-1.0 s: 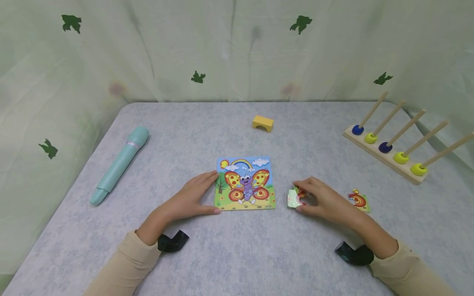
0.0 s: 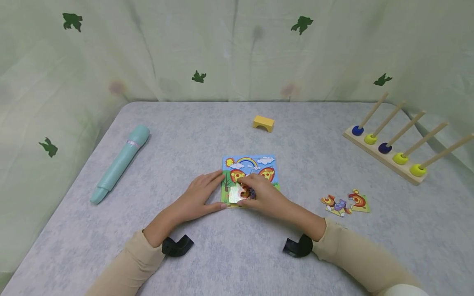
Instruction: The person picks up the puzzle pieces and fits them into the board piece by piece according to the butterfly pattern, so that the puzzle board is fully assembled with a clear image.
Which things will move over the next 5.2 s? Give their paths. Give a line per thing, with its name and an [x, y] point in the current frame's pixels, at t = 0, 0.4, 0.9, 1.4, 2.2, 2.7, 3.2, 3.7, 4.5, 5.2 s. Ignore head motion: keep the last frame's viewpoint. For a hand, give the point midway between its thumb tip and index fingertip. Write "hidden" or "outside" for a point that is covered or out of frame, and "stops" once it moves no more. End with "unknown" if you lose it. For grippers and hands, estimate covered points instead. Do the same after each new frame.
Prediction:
butterfly body puzzle piece: [337, 205] [337, 205] [337, 205] [337, 205] [337, 205] [337, 205] [337, 205] [337, 204] [325, 199] [253, 193]
left hand: [219, 189] [220, 193] [220, 200] stops
right hand: [231, 192] [228, 193] [226, 192] [231, 191] [312, 187] [321, 196] [324, 200] [322, 203] [310, 199] [243, 194]

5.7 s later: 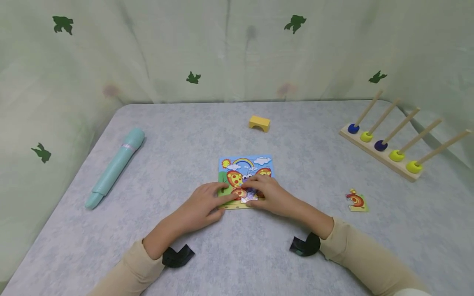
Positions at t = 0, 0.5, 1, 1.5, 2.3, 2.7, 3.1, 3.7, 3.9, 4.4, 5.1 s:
butterfly wing puzzle piece: [357, 201] [357, 201] [357, 201] [357, 201] [357, 201] [357, 200] [356, 202] [354, 203] [354, 200] [316, 190] [265, 195]
right hand: [237, 195] [240, 194] [240, 195] [296, 185] [346, 196] [346, 198] [344, 199] [340, 202] [340, 199] [304, 192] [255, 195]

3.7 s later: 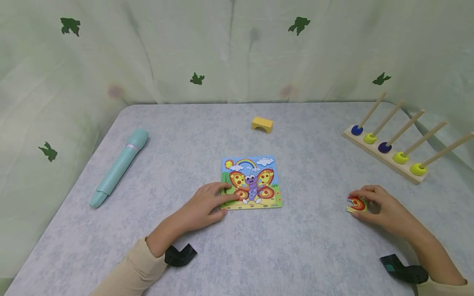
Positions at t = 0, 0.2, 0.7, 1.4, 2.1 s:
butterfly wing puzzle piece: [357, 205] [356, 202] [318, 192] [267, 195] [268, 195]
left hand: [226, 203] [227, 203] [227, 203] [241, 206] [250, 210]
right hand: [343, 203] [342, 201] [306, 193] [257, 196] [258, 192]

